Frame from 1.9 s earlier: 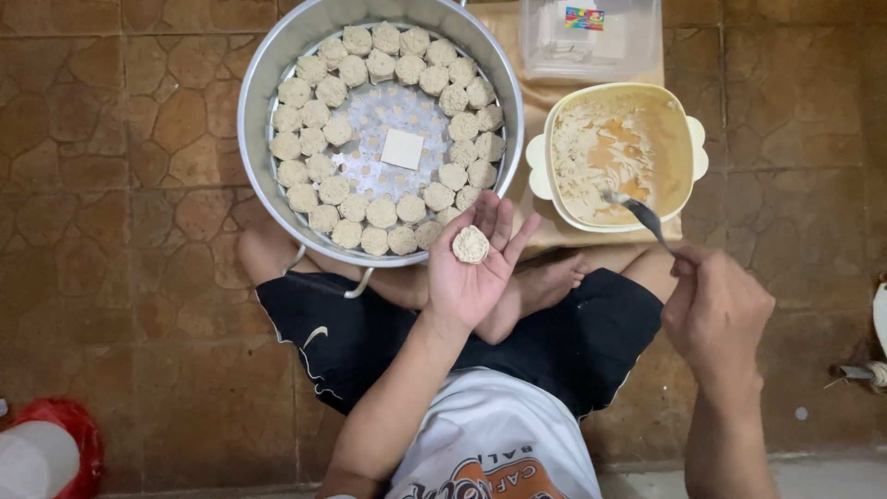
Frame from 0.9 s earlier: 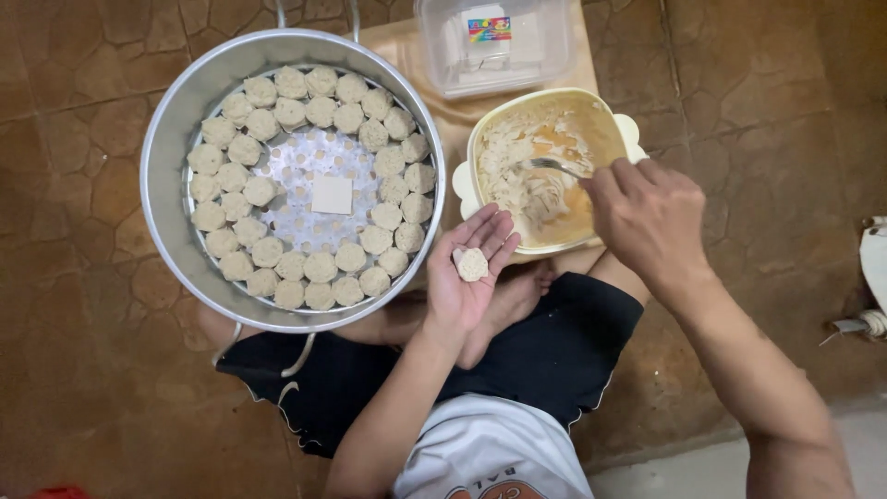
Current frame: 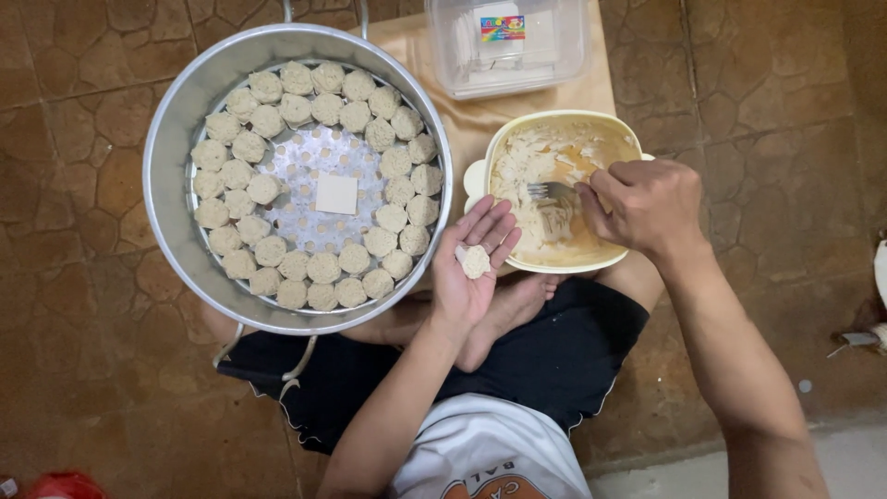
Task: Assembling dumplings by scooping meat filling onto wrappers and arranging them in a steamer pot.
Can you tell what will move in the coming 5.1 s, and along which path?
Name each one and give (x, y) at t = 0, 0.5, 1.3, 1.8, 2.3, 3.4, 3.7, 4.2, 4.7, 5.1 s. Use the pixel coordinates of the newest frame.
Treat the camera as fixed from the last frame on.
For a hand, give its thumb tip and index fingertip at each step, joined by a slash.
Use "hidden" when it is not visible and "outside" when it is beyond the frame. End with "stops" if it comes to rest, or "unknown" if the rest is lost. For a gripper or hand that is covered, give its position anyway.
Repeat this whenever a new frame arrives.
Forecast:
metal fork: (560, 191) (558, 197) (557, 199) (559, 184) (551, 208) (538, 213) (538, 213) (555, 207) (568, 212) (537, 213)
right hand: (592, 175)/(615, 194) (588, 183)/(611, 190) (586, 185)/(608, 188) (599, 188)/(605, 190) (586, 212)/(594, 222) (577, 219)/(575, 214) (577, 217)/(575, 215) (592, 215)/(587, 214) (609, 230)/(598, 228) (584, 242)/(568, 228)

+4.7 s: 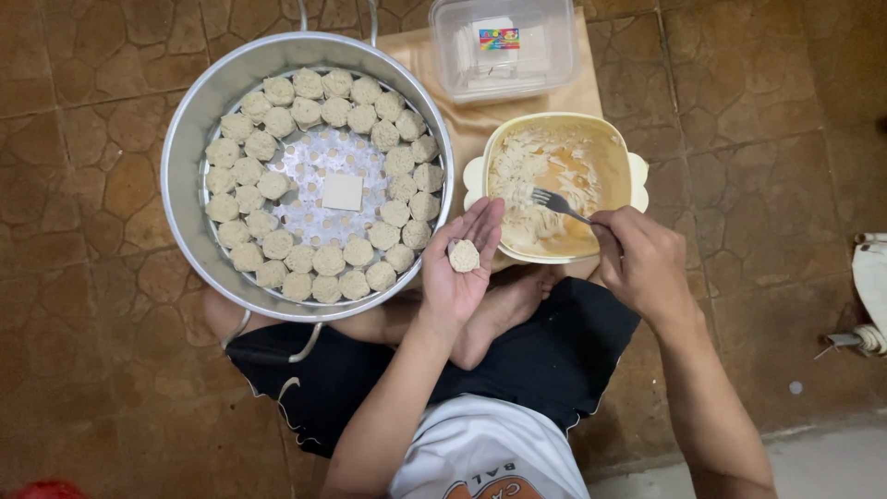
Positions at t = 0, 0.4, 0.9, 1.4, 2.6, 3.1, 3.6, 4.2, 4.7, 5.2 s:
metal fork: (561, 205) (532, 207) (540, 172) (537, 192) (547, 194) (539, 160) (538, 174) (538, 190) (545, 200) (573, 192)
right hand: (601, 221)/(590, 220) (577, 234)/(561, 221) (585, 194)/(577, 196) (567, 211)/(558, 194) (589, 204)/(592, 213) (565, 171)/(563, 172) (566, 185)/(565, 185) (569, 191)/(591, 207) (577, 202)/(601, 212) (604, 187)/(624, 207)

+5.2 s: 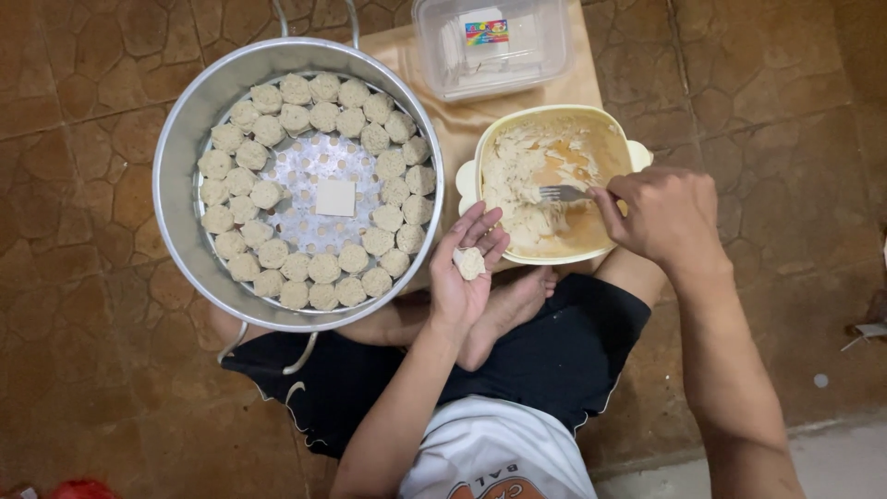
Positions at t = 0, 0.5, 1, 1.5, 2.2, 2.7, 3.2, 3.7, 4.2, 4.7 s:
metal fork: (571, 193) (578, 187) (556, 185) (562, 188) (566, 195) (538, 179) (547, 198) (556, 210) (568, 201) (536, 184)
right hand: (603, 187)/(625, 207) (605, 182)/(624, 195) (587, 178)/(606, 193) (591, 195)/(587, 196) (599, 199)/(606, 204) (586, 197)/(574, 196) (594, 225)/(588, 227) (601, 230)/(607, 246) (621, 227)/(607, 213) (589, 227)/(560, 189)

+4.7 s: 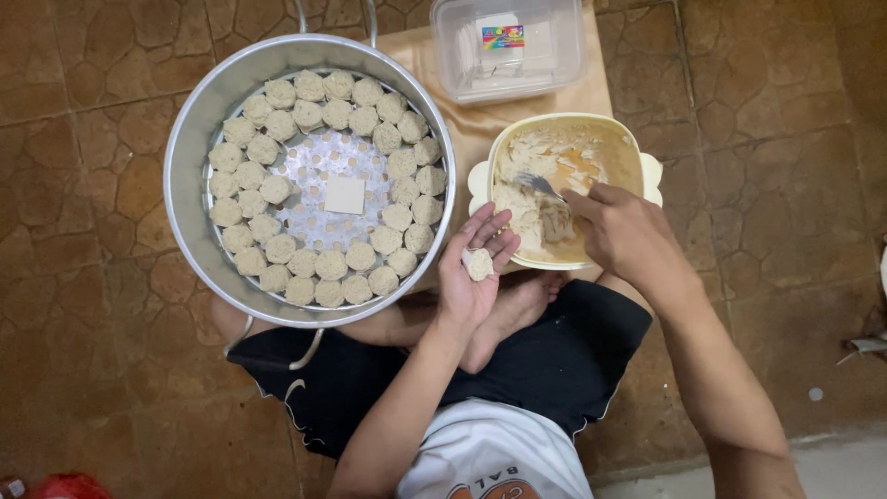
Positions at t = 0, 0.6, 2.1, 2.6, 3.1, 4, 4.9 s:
metal fork: (545, 186) (654, 249) (671, 246) (680, 247) (670, 241) (683, 253) (659, 264)
right hand: (597, 230)/(569, 192) (704, 290)/(681, 256) (691, 263)/(678, 252) (726, 268)/(716, 255) (727, 243)/(719, 240) (740, 263)/(724, 249) (712, 273)/(715, 273)

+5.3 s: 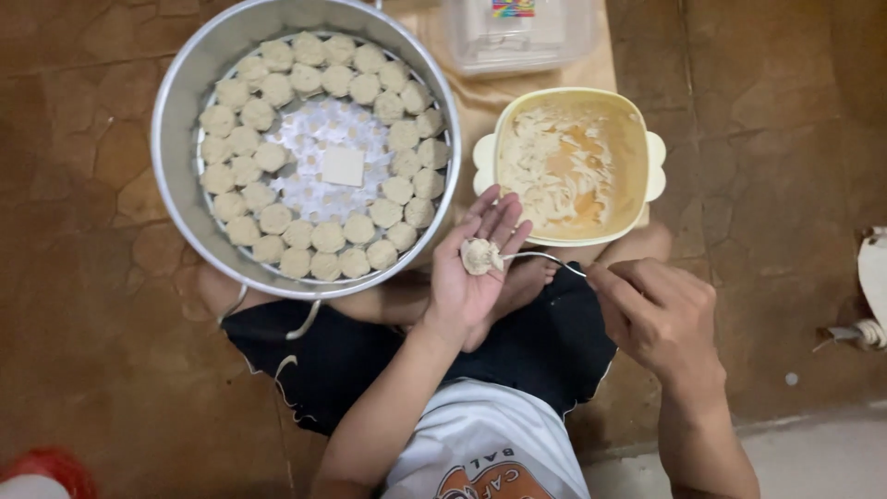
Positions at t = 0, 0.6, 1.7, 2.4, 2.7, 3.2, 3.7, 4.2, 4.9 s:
metal fork: (546, 255) (531, 264) (525, 279) (520, 257) (519, 271) (503, 291) (516, 289) (539, 266) (539, 268)
round dumpling with pale filling: (480, 256) (470, 260) (462, 261) (468, 264) (463, 266) (450, 262) (453, 264) (471, 263) (472, 266)
left hand: (476, 221)/(493, 189) (464, 223)/(475, 188) (451, 218)/(462, 186) (469, 233)/(471, 184) (471, 234)/(472, 189) (447, 229)/(452, 184) (452, 236)/(453, 190) (471, 236)/(471, 197) (477, 237)/(477, 198)
right hand: (611, 270)/(595, 271) (586, 261)/(572, 266) (596, 308)/(560, 278) (596, 302)/(565, 278) (590, 308)/(553, 274) (586, 303)/(557, 287) (600, 308)/(574, 283) (623, 301)/(581, 273) (621, 304)/(590, 286)

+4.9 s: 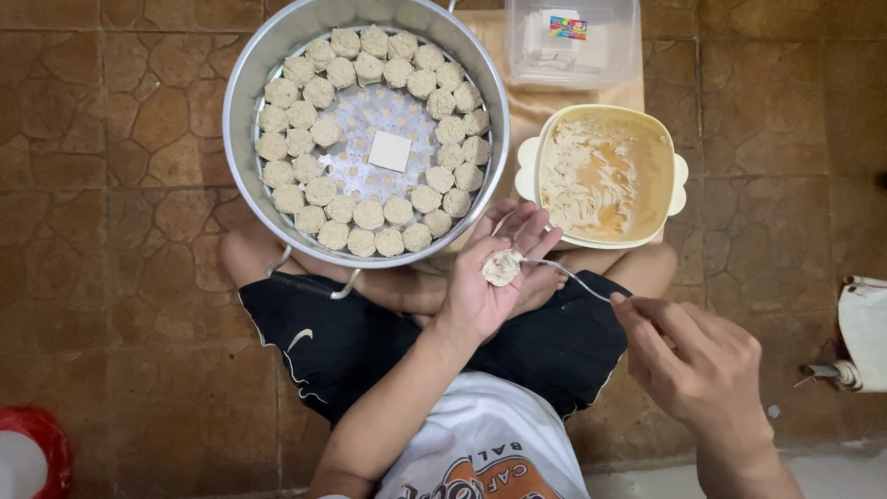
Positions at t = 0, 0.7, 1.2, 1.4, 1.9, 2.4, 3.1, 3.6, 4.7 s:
metal fork: (568, 273) (552, 288) (569, 291) (564, 284) (585, 279) (554, 286) (579, 286) (552, 286) (545, 299)
right hand: (645, 313)/(619, 292) (648, 319)/(616, 298) (640, 323)/(614, 293) (635, 326)/(602, 292) (652, 322)/(624, 293) (624, 324)/(595, 293) (654, 312)/(628, 287) (630, 314)/(602, 283) (626, 327)/(591, 297)

